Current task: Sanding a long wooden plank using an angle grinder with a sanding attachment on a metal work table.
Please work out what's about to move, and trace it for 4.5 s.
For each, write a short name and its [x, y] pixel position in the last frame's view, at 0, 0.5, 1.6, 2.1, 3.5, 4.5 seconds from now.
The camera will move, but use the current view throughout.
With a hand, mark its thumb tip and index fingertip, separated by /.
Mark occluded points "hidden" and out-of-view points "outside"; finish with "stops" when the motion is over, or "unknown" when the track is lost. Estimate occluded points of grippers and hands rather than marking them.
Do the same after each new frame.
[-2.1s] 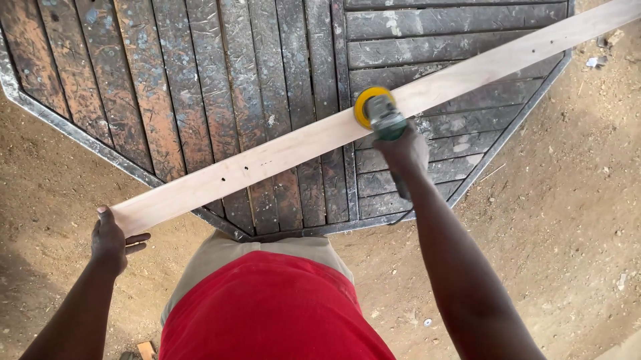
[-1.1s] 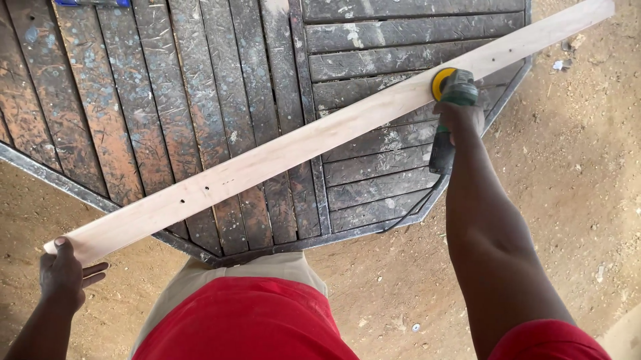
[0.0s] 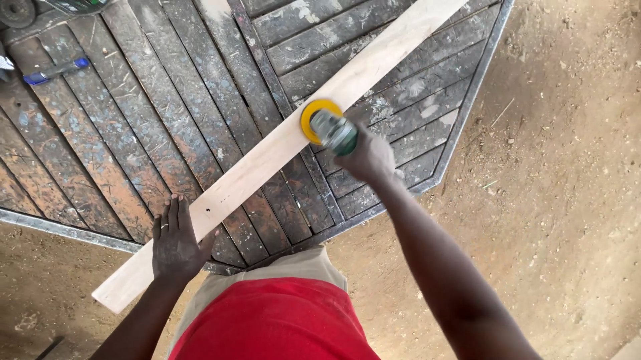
long pale wooden plank: [325, 104] [311, 118] [209, 237] [177, 271] [188, 257] [188, 260]
green angle grinder with yellow sanding disc: [343, 138] [348, 205] [277, 320] [285, 337] [383, 240] [320, 180]
left hand: [218, 232]/[183, 198] [250, 208]/[214, 167] [108, 350]/[84, 325] [120, 354]/[74, 328] [208, 272]/[164, 244] [208, 271]/[171, 245]
right hand: [331, 161]/[347, 137] [325, 222]/[346, 207] [251, 337]/[279, 314] [260, 357]/[288, 336] [366, 264]/[388, 243] [305, 199]/[331, 176]

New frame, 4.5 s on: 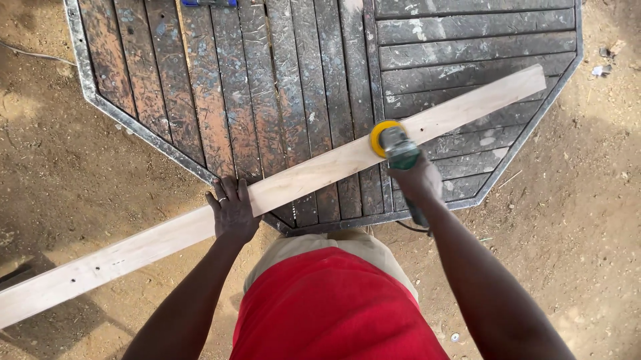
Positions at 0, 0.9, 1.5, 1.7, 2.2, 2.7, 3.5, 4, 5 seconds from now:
long pale wooden plank: [250, 201] [274, 196] [288, 186] [286, 185] [286, 186] [283, 185] stops
green angle grinder with yellow sanding disc: [403, 160] [478, 129] [467, 141] [471, 137] [541, 110] [549, 114] [551, 119] [538, 105] [558, 109]
left hand: [264, 218]/[241, 182] [317, 192]/[267, 175] [319, 185]/[268, 166] [315, 186]/[261, 170] [318, 186]/[267, 167] [314, 187]/[262, 171] [311, 188]/[259, 177] [309, 188]/[256, 178] [313, 188]/[260, 174]
right hand: [385, 172]/[411, 160] [465, 144]/[483, 129] [471, 156]/[472, 138] [473, 149]/[477, 135] [528, 124]/[540, 114] [535, 125]/[551, 115] [537, 130]/[553, 121] [527, 121]/[539, 101] [539, 118]/[560, 110]

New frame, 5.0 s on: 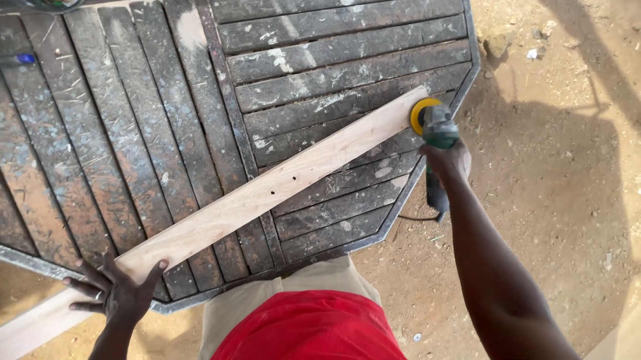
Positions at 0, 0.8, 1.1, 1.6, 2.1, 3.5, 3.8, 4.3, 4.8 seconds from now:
long pale wooden plank: [125, 270] [127, 272] [125, 273] [123, 273] [111, 286] [82, 301] [90, 294] [141, 269] [144, 271]
green angle grinder with yellow sanding disc: [439, 140] [385, 170] [397, 164] [353, 201] [323, 210] [132, 265] [173, 236] [398, 117] [476, 83]
left hand: [167, 265]/[104, 255] [167, 264]/[107, 254] [166, 264]/[105, 256] [167, 264]/[105, 255] [148, 260]/[106, 253] [93, 312]/[42, 287] [92, 315]/[50, 288] [99, 307]/[78, 286] [100, 310]/[51, 288]
right hand: [419, 152]/[443, 139] [373, 190]/[390, 168] [383, 183]/[406, 162] [348, 220]/[359, 194] [310, 233]/[332, 202] [116, 301]/[155, 248] [168, 263]/[191, 223] [385, 133]/[402, 123] [458, 99]/[472, 90]

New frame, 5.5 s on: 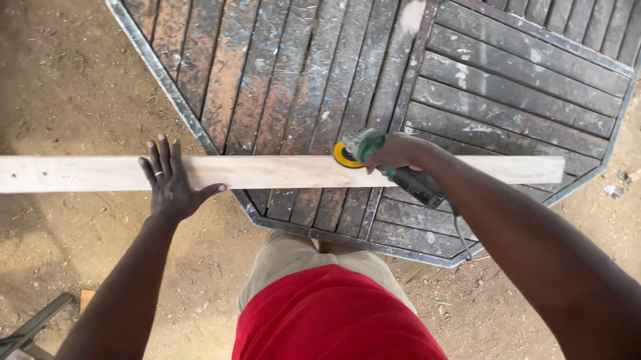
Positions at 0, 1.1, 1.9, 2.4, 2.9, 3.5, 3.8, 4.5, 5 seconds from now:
long pale wooden plank: [225, 172] [230, 188] [239, 193] [229, 193] [251, 195] [259, 198] [252, 196] [245, 192] [242, 195]
green angle grinder with yellow sanding disc: [383, 160] [522, 266] [418, 207] [288, 189] [506, 209] [637, 222] [565, 214] [364, 191] [594, 239]
left hand: [225, 186]/[175, 143] [125, 185]/[115, 192] [143, 171]/[118, 200] [177, 166]/[152, 219] [192, 179]/[173, 205] [197, 175]/[196, 182] [196, 181]/[177, 200] [189, 173]/[176, 203] [177, 174]/[172, 196]
right hand: [363, 173]/[374, 163] [496, 262]/[512, 263] [394, 216]/[412, 207] [281, 214]/[305, 187] [492, 220]/[499, 211] [610, 224]/[630, 225] [550, 222]/[554, 215] [368, 211]/[375, 196] [574, 244]/[582, 242]

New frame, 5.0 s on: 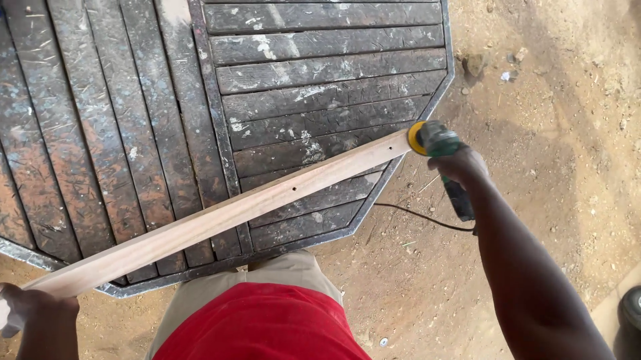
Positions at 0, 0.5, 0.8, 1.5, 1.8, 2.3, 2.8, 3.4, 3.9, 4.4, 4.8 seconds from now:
long pale wooden plank: [115, 263] [105, 266] [105, 266] [101, 266] [101, 266] [101, 267] [88, 273] [68, 290] [75, 281] stops
green angle grinder with yellow sanding disc: [444, 155] [387, 182] [267, 233] [389, 183] [374, 191] [339, 191] [393, 178] [250, 239] [226, 259] [323, 223] [212, 269]
left hand: outside/[19, 308] [72, 238]/[18, 250] [68, 239]/[24, 251] [82, 240]/[25, 249] [86, 239]/[26, 247] [87, 241]/[29, 246] [83, 240]/[30, 246] [103, 263]/[54, 241] [108, 284]/[95, 251] [111, 279]/[98, 250] [110, 280]/[98, 249]
right hand: [428, 169]/[439, 161] [375, 200]/[393, 180] [265, 256]/[278, 220] [381, 202]/[397, 180] [367, 209]/[381, 188] [338, 212]/[350, 192] [374, 195]/[398, 179] [247, 265]/[270, 237] [219, 289]/[244, 257] [300, 238]/[329, 219] [209, 293]/[230, 253]

